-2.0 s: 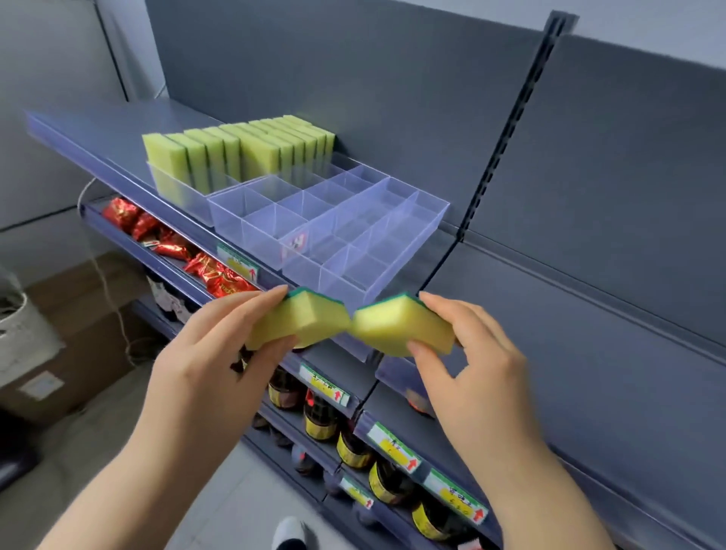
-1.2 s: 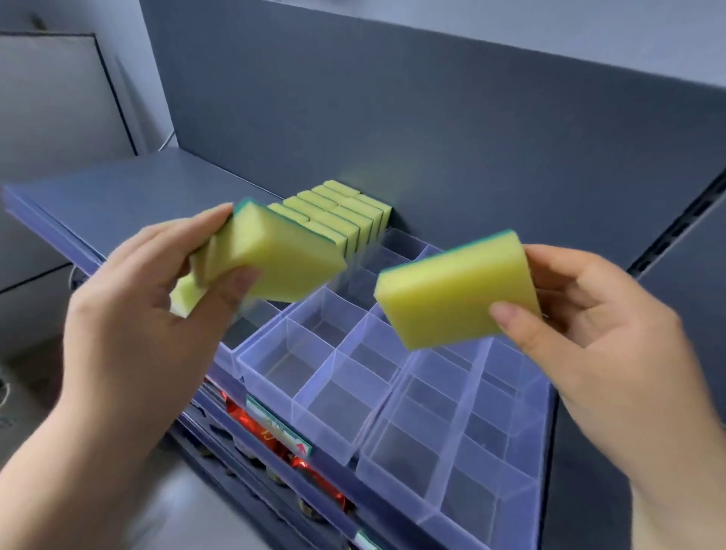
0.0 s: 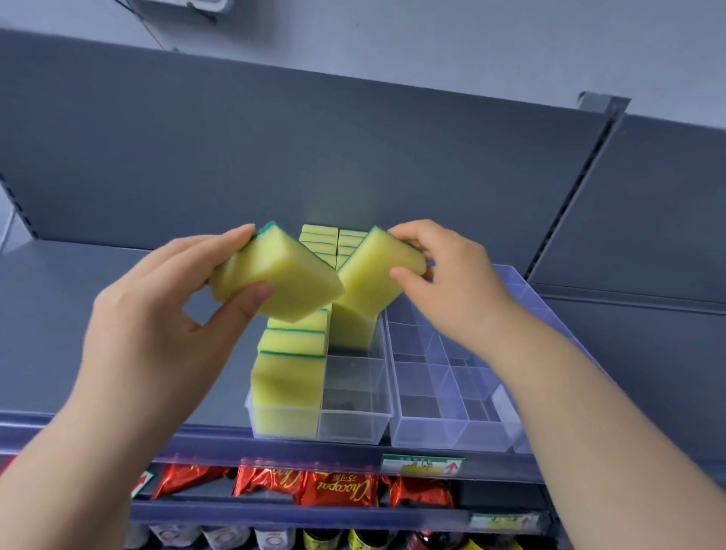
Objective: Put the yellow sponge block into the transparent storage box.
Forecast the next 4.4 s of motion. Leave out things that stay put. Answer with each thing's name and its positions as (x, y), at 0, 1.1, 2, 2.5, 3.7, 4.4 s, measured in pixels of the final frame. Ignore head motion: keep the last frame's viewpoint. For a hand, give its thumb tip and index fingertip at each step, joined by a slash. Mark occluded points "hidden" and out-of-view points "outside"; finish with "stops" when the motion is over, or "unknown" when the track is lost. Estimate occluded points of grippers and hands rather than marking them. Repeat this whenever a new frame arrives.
yellow sponge with green backing: (279, 273) (231, 271) (343, 313) (355, 338) (442, 375) hidden
yellow sponge with green backing: (378, 271) (355, 312) (354, 359) (354, 359) (354, 359) hidden
left hand: (259, 282)/(251, 224) (216, 279)/(208, 219) (336, 302)/(343, 272) (366, 315)/(374, 294) outside/(697, 389) outside
right hand: (394, 267)/(385, 232) (367, 296)/(355, 267) (420, 294)/(371, 290) (419, 295)/(370, 290) outside outside

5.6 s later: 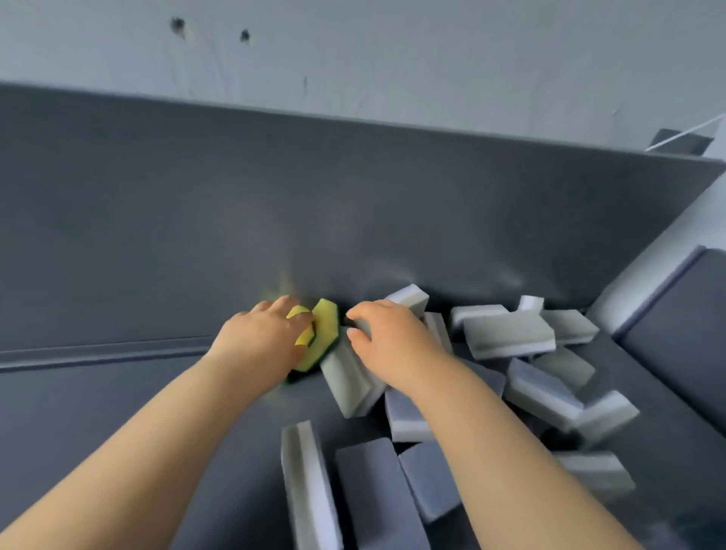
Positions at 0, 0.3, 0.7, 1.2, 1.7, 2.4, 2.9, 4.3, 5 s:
yellow sponge with green backing: (299, 325) (281, 345) (265, 366) (255, 380) (261, 376) (157, 424) outside hidden hidden
yellow sponge with green backing: (322, 332) (300, 334) (277, 333) (278, 341) (309, 349) (249, 370) outside hidden hidden
left hand: (311, 332)/(321, 299) (298, 351)/(284, 319) (297, 365)/(255, 318) (274, 392)/(250, 342) (255, 373)/(252, 324) (142, 465)/(123, 420) unknown
right hand: (350, 322)/(346, 309) (309, 323)/(320, 314) (292, 350)/(271, 315) (301, 340)/(276, 308) (332, 361)/(307, 309) (259, 389)/(256, 341) unknown

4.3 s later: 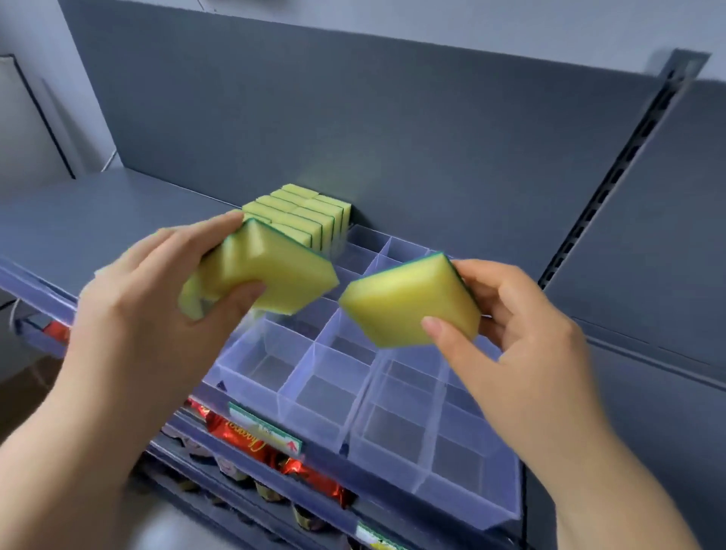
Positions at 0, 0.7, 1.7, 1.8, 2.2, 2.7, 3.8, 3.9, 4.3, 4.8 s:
yellow sponge with green backing: (268, 269) (82, 173) (44, 180) (36, 179) (10, 183) (57, 245) (156, 304) (151, 303) (176, 316) (158, 317)
yellow sponge with green backing: (410, 302) (189, 256) (206, 306) (208, 309) (208, 309) (195, 340) hidden hidden (218, 286) (226, 294)
left hand: (259, 287)/(239, 225) (91, 189)/(102, 135) (57, 197)/(69, 146) (55, 197)/(65, 147) (47, 206)/(61, 150) (95, 268)/(132, 215) (174, 306)/(205, 286) (166, 296)/(206, 284) (178, 317)/(208, 295) (140, 304)/(208, 295)
right hand: (422, 326)/(441, 273) (194, 274)/(219, 217) (221, 311)/(222, 270) (221, 316)/(223, 277) (222, 313)/(220, 286) (243, 300)/(218, 283) (257, 301)/(227, 282) (253, 298)/(228, 282) (223, 307)/(210, 279) (238, 298)/(229, 296)

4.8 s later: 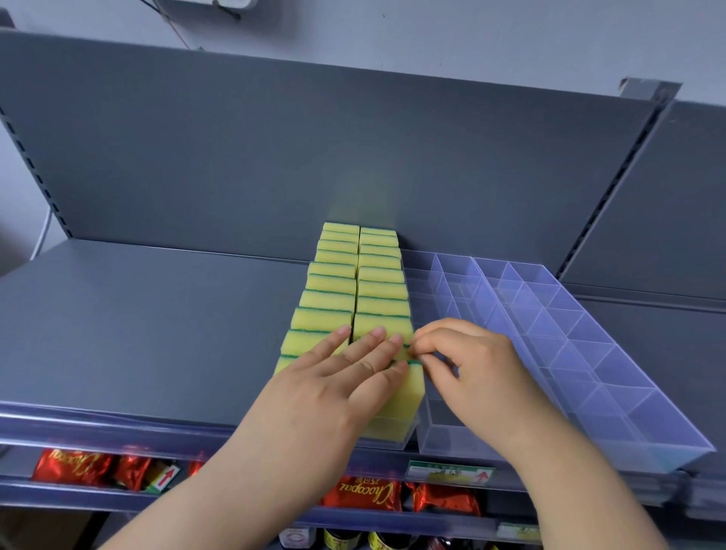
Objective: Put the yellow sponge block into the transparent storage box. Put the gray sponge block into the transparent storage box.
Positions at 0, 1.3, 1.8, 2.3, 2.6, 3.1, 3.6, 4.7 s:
yellow sponge with green backing: (400, 399) (393, 400) (387, 393) (390, 403) stops
left hand: (344, 393)/(396, 360) (382, 393)/(388, 346) (379, 387)/(354, 340) (397, 372)/(385, 332) (567, 409)/(539, 366) outside outside outside
right hand: (419, 353)/(404, 354) (428, 372)/(385, 336) (382, 401)/(393, 351) (402, 390)/(402, 332) (604, 436)/(576, 370) outside outside outside

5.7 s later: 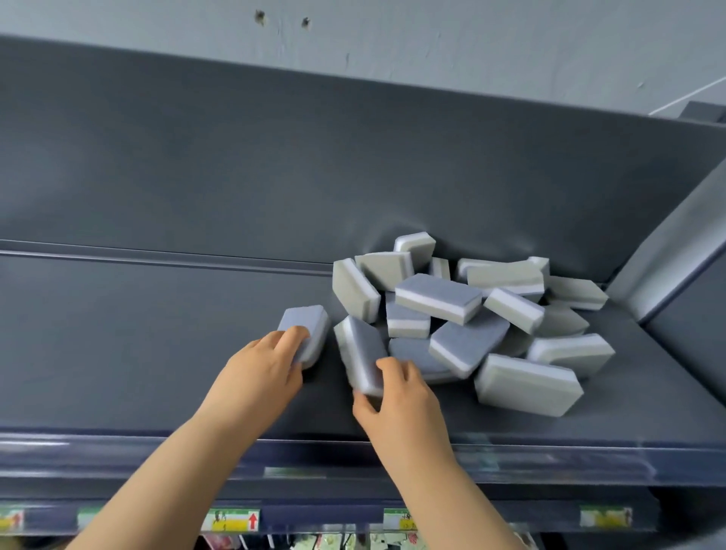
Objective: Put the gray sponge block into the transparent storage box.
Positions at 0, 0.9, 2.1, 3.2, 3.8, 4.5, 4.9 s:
gray sponge block: (304, 332) (197, 333) outside outside outside outside outside
gray sponge block: (362, 354) (286, 363) outside outside outside outside outside
left hand: (286, 377)/(299, 347) (172, 323)/(173, 283) outside outside outside outside outside
right hand: (353, 396)/(372, 367) (318, 340)/(332, 310) outside outside outside outside outside

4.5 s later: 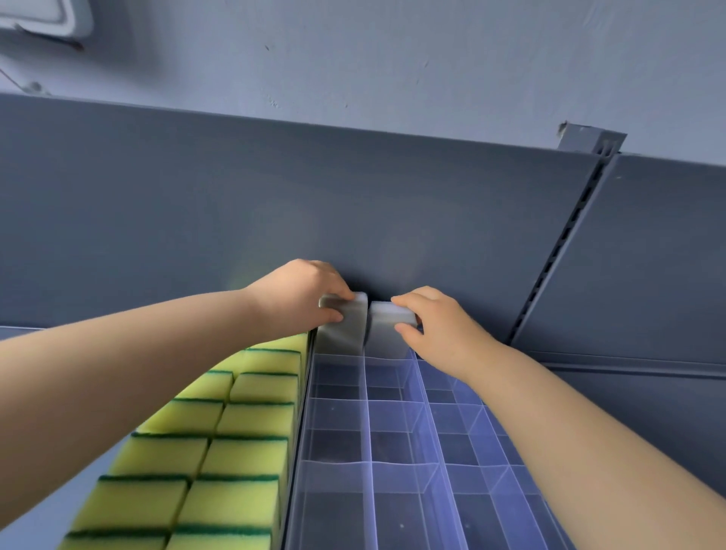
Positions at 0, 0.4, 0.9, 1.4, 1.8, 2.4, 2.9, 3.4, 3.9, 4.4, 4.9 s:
gray sponge block: (343, 323) (343, 330) (346, 330) (402, 364) hidden hidden hidden hidden hidden hidden hidden
gray sponge block: (390, 328) (387, 329) (388, 332) (451, 359) hidden hidden hidden hidden hidden hidden hidden
left hand: (341, 312)/(356, 290) (340, 324)/(353, 301) (351, 312)/(365, 296) (629, 422)/(613, 380) outside outside outside outside outside outside outside
right hand: (397, 318)/(390, 293) (393, 319)/(388, 296) (394, 325)/(390, 298) (635, 439)/(606, 395) outside unknown

